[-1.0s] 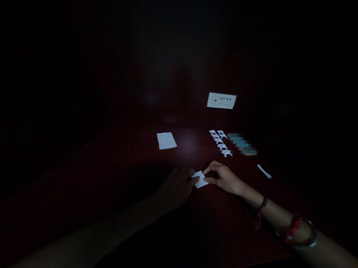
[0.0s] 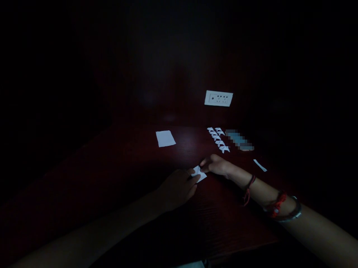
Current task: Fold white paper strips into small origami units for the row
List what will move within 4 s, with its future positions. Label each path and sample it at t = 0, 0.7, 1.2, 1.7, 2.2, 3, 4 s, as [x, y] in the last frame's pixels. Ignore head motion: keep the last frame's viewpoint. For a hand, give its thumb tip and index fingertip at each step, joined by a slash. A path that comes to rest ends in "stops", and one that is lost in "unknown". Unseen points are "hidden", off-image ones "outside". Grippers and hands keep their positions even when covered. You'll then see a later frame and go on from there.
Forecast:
left hand: [195, 186]/[201, 177] [192, 186]/[199, 179] [192, 184]/[202, 175] [190, 184]/[201, 175] stops
right hand: [203, 172]/[200, 168] [205, 171]/[202, 174] [208, 176]/[204, 178] [211, 176]/[203, 179] [212, 177]/[203, 180] [212, 177]/[201, 177] [212, 176]/[206, 178]

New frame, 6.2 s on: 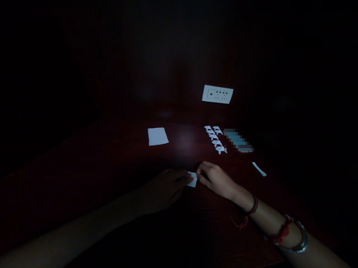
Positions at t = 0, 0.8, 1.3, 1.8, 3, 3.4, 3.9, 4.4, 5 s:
right hand: [200, 175]/[198, 177] [205, 184]/[193, 183] [204, 184]/[196, 186] [204, 181]/[196, 178] [196, 180]/[197, 177] [196, 181]/[194, 175] [198, 187]/[192, 189] [202, 189]/[193, 191] [202, 187]/[193, 187]

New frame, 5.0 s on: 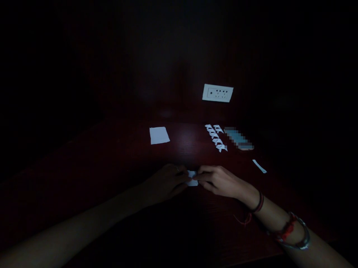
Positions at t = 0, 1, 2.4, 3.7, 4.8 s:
right hand: [203, 182]/[194, 183] [209, 179]/[193, 179] [197, 179]/[196, 180] [199, 172]/[198, 172] [202, 180]/[192, 179]

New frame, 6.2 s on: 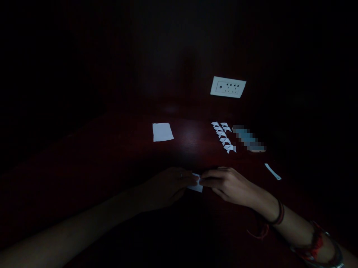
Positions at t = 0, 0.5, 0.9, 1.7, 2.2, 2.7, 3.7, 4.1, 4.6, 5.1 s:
right hand: [211, 186]/[198, 186] [210, 180]/[205, 178] [206, 181]/[204, 180] [209, 185]/[204, 187] [211, 186]/[204, 187] [212, 188]/[205, 188] [220, 186]/[216, 187] [211, 183]/[205, 183] [208, 177]/[207, 181] [208, 176]/[207, 179]

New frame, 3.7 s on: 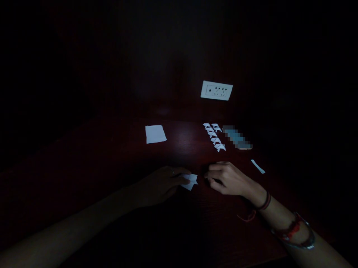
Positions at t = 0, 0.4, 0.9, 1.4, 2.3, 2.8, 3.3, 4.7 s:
left hand: [175, 185]/[192, 184] [175, 186]/[194, 183] [178, 188]/[194, 183] [179, 190]/[194, 184] [177, 189]/[193, 184] [182, 188]/[195, 185] [178, 187]/[194, 185] [183, 192]/[194, 183]
right hand: [209, 180]/[205, 182] [200, 178]/[196, 179] [198, 173]/[197, 177] [198, 173]/[198, 175] [202, 179]/[193, 179] [203, 179]/[198, 182] [203, 176]/[193, 172] [199, 175]/[195, 176]

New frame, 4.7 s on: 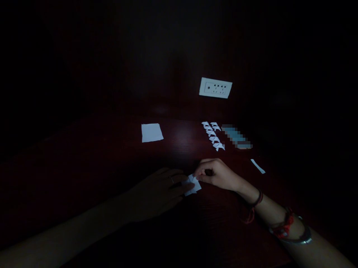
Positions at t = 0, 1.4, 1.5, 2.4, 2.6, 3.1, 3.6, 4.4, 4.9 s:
left hand: [181, 197]/[193, 187] [177, 192]/[193, 183] [177, 191]/[193, 183] [175, 190]/[195, 184] [174, 190]/[196, 183] [172, 188]/[194, 186] [170, 188]/[194, 187] [175, 190]/[195, 188] [178, 190]/[194, 184]
right hand: [198, 178]/[195, 179] [200, 181]/[195, 184] [201, 181]/[195, 184] [204, 180]/[195, 183] [205, 181]/[195, 183] [206, 189]/[196, 187] [207, 188]/[197, 187] [201, 179]/[192, 175] [198, 180]/[196, 181]

